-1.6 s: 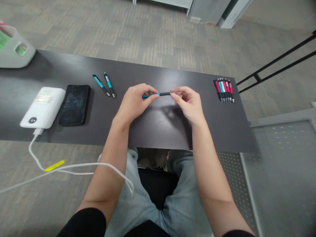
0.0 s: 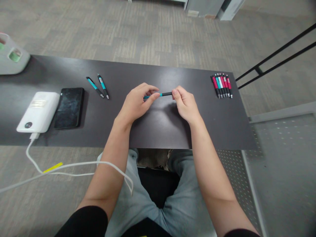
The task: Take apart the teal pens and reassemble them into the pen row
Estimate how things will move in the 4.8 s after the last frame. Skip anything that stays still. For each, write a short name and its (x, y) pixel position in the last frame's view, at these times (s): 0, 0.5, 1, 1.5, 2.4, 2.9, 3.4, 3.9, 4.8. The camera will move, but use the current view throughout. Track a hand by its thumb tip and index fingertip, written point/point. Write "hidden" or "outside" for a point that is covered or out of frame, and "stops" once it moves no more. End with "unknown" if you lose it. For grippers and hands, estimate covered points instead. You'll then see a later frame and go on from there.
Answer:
teal pen with black grip: (159, 95) (161, 95) (159, 95) (164, 94) (211, 85) stops
teal pen barrel: (103, 86) (103, 86) (103, 86) (103, 86) (103, 86) (103, 86) (107, 85) (120, 71) (172, 97)
left hand: (161, 95)/(158, 96) (160, 95)/(159, 98) (159, 96)/(157, 99) (161, 99)/(157, 83) (161, 99)/(158, 96) (160, 100)/(161, 98) unknown
right hand: (168, 89)/(174, 100) (169, 88)/(175, 100) (166, 89)/(173, 100) (171, 95)/(177, 95) (216, 94)/(214, 95) (212, 88)/(217, 89) (105, 80)/(102, 74) (115, 67)/(115, 56) (172, 101)/(179, 101)

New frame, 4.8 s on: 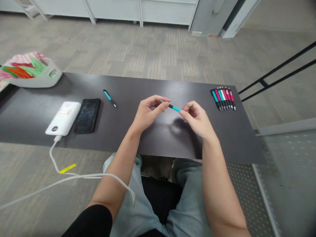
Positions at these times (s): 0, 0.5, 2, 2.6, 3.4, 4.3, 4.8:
teal pen barrel: (176, 109) (165, 106) (168, 106) (171, 104) (165, 104) (164, 102) (167, 106)
left hand: (171, 101)/(169, 102) (159, 86)/(163, 96) (151, 86)/(151, 90) (144, 109)/(144, 107) (160, 103)/(156, 96) (167, 89)/(162, 95) (167, 93)/(160, 98)
right hand: (176, 112)/(183, 112) (163, 106)/(163, 115) (161, 105)/(165, 104) (164, 104)/(168, 105) (163, 103)/(162, 110) (159, 102)/(158, 104) (157, 105)/(161, 105)

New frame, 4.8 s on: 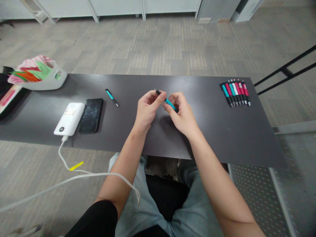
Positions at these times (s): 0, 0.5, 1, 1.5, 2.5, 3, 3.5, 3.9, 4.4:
teal pen barrel: (170, 104) (171, 104) (168, 101) (177, 106) (188, 105) (187, 107) (183, 107) (188, 106) (195, 105)
black pen grip section: (159, 93) (160, 92) (160, 93) (154, 91) (151, 104) stops
thin white ink refill: hidden hidden hidden (165, 98) (174, 98) (172, 101) (168, 103) (172, 101) (179, 99)
left hand: (169, 89)/(162, 95) (170, 91)/(163, 94) (170, 90)/(162, 96) (160, 83)/(155, 90) (156, 110)/(153, 100) (153, 109)/(155, 100) (165, 107)/(163, 99) (158, 98)/(159, 99) (156, 104)/(158, 105)
right hand: (159, 104)/(164, 103) (161, 102)/(164, 103) (161, 100)/(163, 105) (165, 101)/(167, 104) (175, 101)/(179, 104) (173, 104)/(177, 106) (169, 106)/(173, 108) (175, 103)/(178, 106) (184, 102)/(184, 104)

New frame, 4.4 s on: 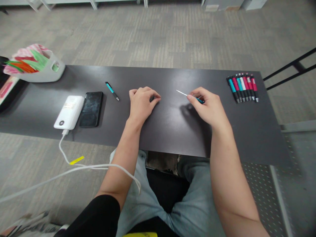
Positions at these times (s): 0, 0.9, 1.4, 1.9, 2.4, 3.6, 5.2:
teal pen barrel: (199, 100) (195, 101) (185, 104) (196, 98) (187, 100) (183, 99) (173, 100)
thin white ink refill: (183, 93) (178, 96) (171, 102) (165, 99) (169, 102) (162, 104) (162, 100)
left hand: (158, 99)/(160, 100) (159, 104)/(158, 96) (170, 101)/(169, 103) (165, 103)/(168, 102) (170, 108)/(175, 102) (163, 99)/(166, 96) (144, 100)/(143, 92)
right hand: (188, 97)/(187, 99) (184, 99)/(184, 101) (175, 103)/(173, 105) (188, 98)/(188, 98) (181, 101)/(178, 100) (174, 101)/(175, 102) (176, 99)/(175, 100)

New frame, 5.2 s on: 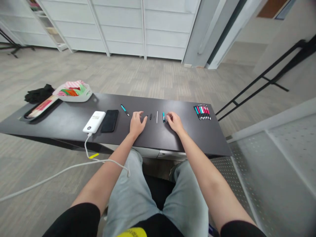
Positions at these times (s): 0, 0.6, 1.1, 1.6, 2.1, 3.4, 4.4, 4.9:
teal pen barrel: (164, 117) (163, 117) (163, 117) (163, 117) (163, 117) (176, 126) (171, 129) (163, 128)
thin white ink refill: (157, 117) (157, 117) (157, 117) (157, 117) (157, 117) (158, 123) (162, 126) (160, 123)
left hand: (145, 116)/(145, 111) (145, 126)/(142, 117) (144, 126)/(140, 118) (144, 127)/(140, 118) (144, 128)/(139, 119) (151, 126)/(153, 128) (157, 125)/(158, 123) (158, 121)/(156, 118)
right hand: (166, 117)/(165, 117) (188, 181)/(216, 186) unknown

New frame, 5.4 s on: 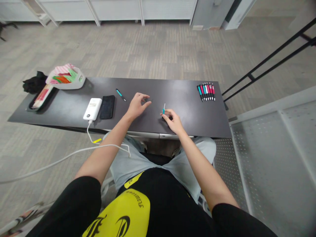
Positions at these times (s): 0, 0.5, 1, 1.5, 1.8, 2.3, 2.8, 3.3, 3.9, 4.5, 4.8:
black pen grip section: (146, 100) (146, 100) (146, 100) (146, 100) (146, 100) (146, 100) (146, 100) (143, 102) (145, 108) (146, 110) (150, 112)
thin white ink refill: (164, 107) (163, 106) (159, 106) (156, 108) (156, 108) (158, 108) (159, 108) (158, 107) (153, 112) (153, 112) hidden
left hand: (149, 103)/(151, 99) (151, 102)/(152, 101) (152, 100)/(149, 100) (152, 102)/(150, 101) (153, 105)/(151, 104) (156, 113)/(154, 108) (149, 105)/(148, 99) (147, 102)/(144, 99) (145, 105)/(140, 107) (149, 109)/(144, 107) (151, 112)/(148, 110)

